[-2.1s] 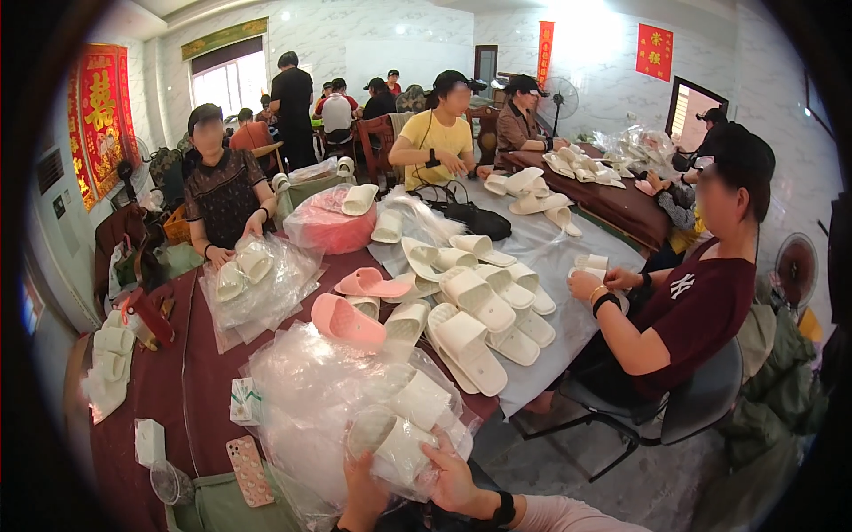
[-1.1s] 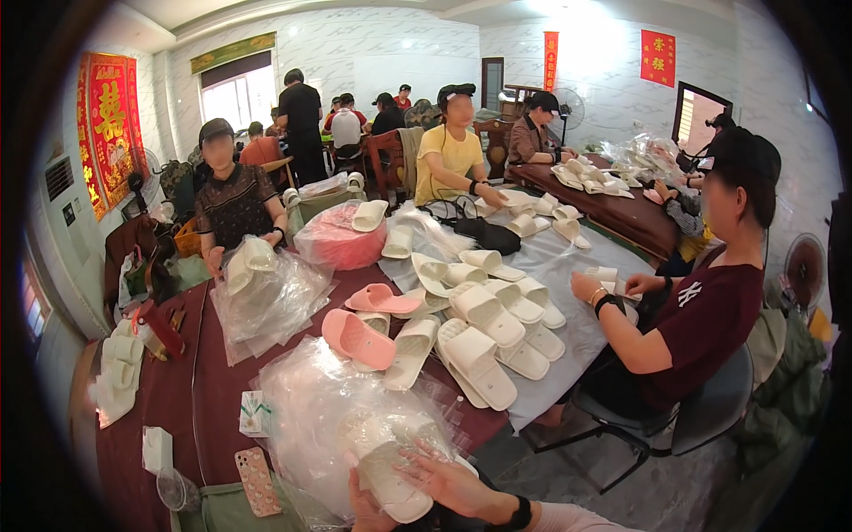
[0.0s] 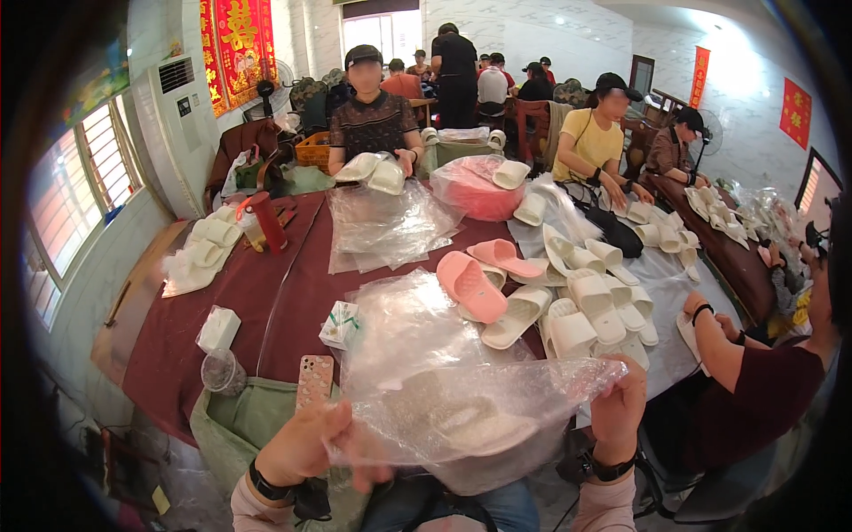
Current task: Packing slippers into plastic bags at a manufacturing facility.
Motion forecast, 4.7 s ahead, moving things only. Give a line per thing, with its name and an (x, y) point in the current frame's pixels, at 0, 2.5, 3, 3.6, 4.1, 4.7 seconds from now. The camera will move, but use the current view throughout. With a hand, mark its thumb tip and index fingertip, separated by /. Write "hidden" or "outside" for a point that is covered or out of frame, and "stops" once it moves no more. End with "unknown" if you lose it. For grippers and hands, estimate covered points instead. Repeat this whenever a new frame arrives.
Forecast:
pair of white slippers: (570, 336) (570, 336) (570, 336) (569, 345) (554, 345) (556, 330)
right hand: (623, 364)/(610, 385) (415, 443)/(413, 418) (449, 436)/(451, 413) (548, 353)/(571, 338) (563, 335)/(583, 321) (553, 316)/(559, 308)

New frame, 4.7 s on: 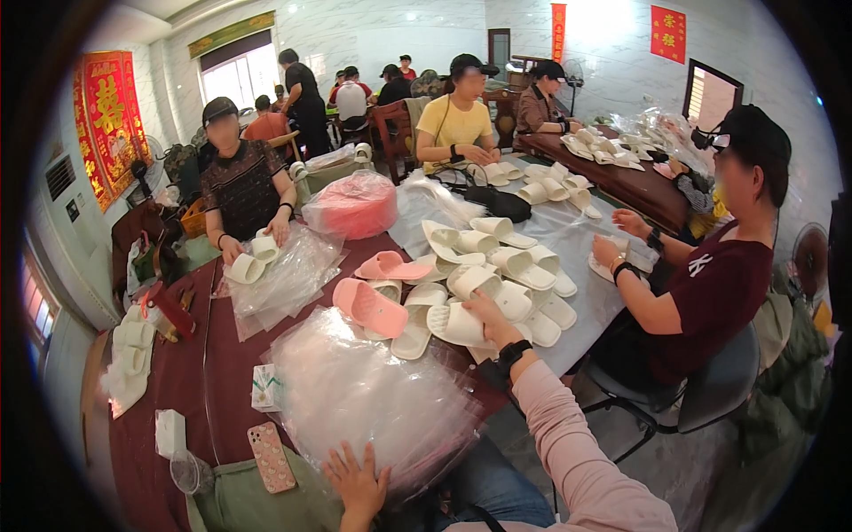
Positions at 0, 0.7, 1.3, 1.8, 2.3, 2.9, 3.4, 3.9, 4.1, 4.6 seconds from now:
pair of white slippers: (473, 315) (471, 306) (383, 402) (394, 415) (388, 412) (407, 449) (437, 493) (439, 483) (444, 466) (407, 422)
left hand: (388, 471)/(368, 447) (398, 464)/(376, 441) (410, 460)/(390, 436) (409, 470)/(400, 450) (403, 472)/(392, 451) (398, 472)/(386, 451) (379, 459)/(376, 441) (363, 452)/(361, 433) (381, 459)/(381, 435) (415, 466)/(424, 442)
right hand: (464, 305)/(468, 293) (474, 293)/(478, 293) (429, 401)/(421, 387) (427, 418)/(423, 396) (406, 408)/(405, 396) (429, 437)/(422, 431) (452, 485)/(447, 476) (455, 471)/(447, 460) (454, 464)/(448, 451) (407, 438)/(405, 419)

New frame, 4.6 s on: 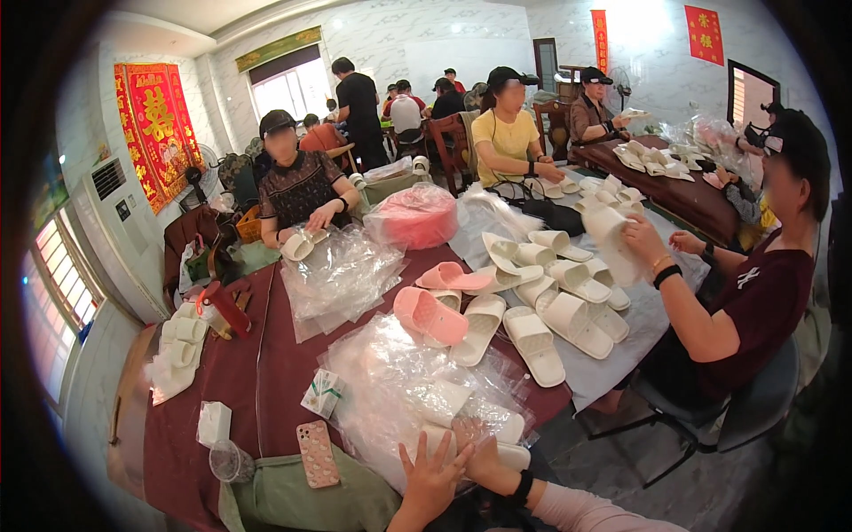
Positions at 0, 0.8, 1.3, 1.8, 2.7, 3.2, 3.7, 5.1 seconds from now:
pair of white slippers: (459, 426) (445, 424) (470, 428) (477, 425) (470, 394) (444, 407) (444, 418) outside
clear plastic bag: (426, 396) (423, 403) (427, 399) (422, 401) (443, 393) (435, 407) (429, 412) outside
left hand: (459, 472)/(470, 448) (426, 476)/(422, 449) (407, 471)/(401, 436) (443, 464)/(438, 436) (500, 493)/(516, 474) (499, 495)/(517, 476) (479, 476)/(495, 455) outside
right hand: (454, 444)/(454, 426) (446, 439)/(451, 423) (475, 441)/(481, 426) (484, 443)/(487, 429) (473, 425)/(481, 404) (455, 433)/(453, 413) (500, 516)/(528, 491) (383, 514)/(370, 518)

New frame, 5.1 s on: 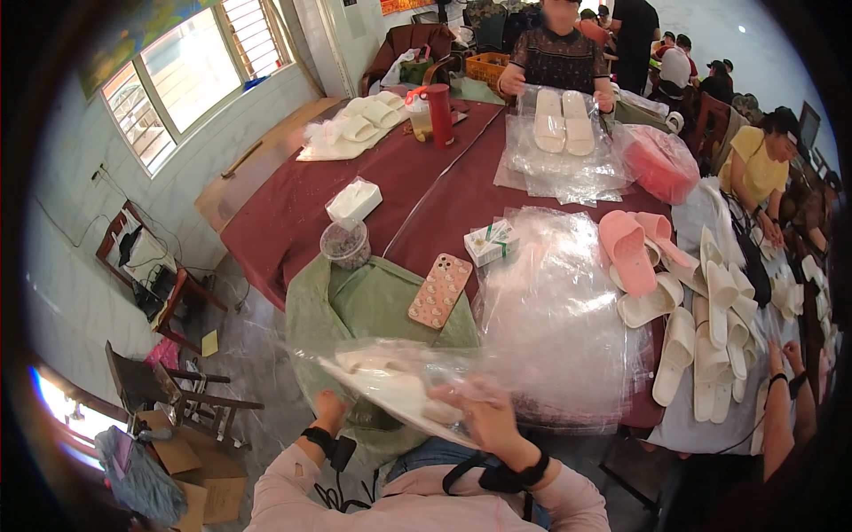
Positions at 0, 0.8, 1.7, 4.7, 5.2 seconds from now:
pair of white slippers: (393, 388) (364, 384) hidden hidden hidden
clear plastic bag: (397, 382) (378, 371) hidden hidden hidden
left hand: (340, 388)/(336, 385) (311, 374)/(302, 363) (346, 316)/(334, 301) unknown
right hand: (464, 392)/(449, 387) (399, 359)/(384, 366) (477, 360)/(486, 336) (549, 382)/(568, 359) (550, 377)/(570, 354)

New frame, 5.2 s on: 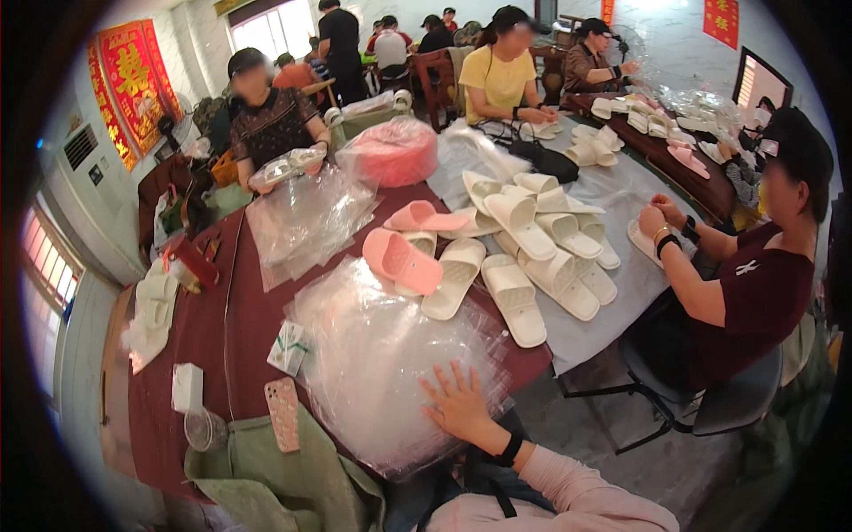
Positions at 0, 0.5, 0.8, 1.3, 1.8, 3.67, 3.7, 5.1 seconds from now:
pair of white slippers: (483, 290) (483, 290) (483, 290) (512, 283) (488, 308) (463, 473) (463, 475) (435, 377)
clear plastic bag: hidden hidden hidden (396, 363) (396, 363) (397, 357) (397, 358) (412, 369)
right hand: (427, 407)/(424, 379) (437, 392)/(441, 361) (504, 325)/(525, 297) (534, 317)/(552, 285) (525, 350)/(542, 299) (501, 494)/(470, 476) (501, 497)/(469, 479) (434, 421)/(432, 394)

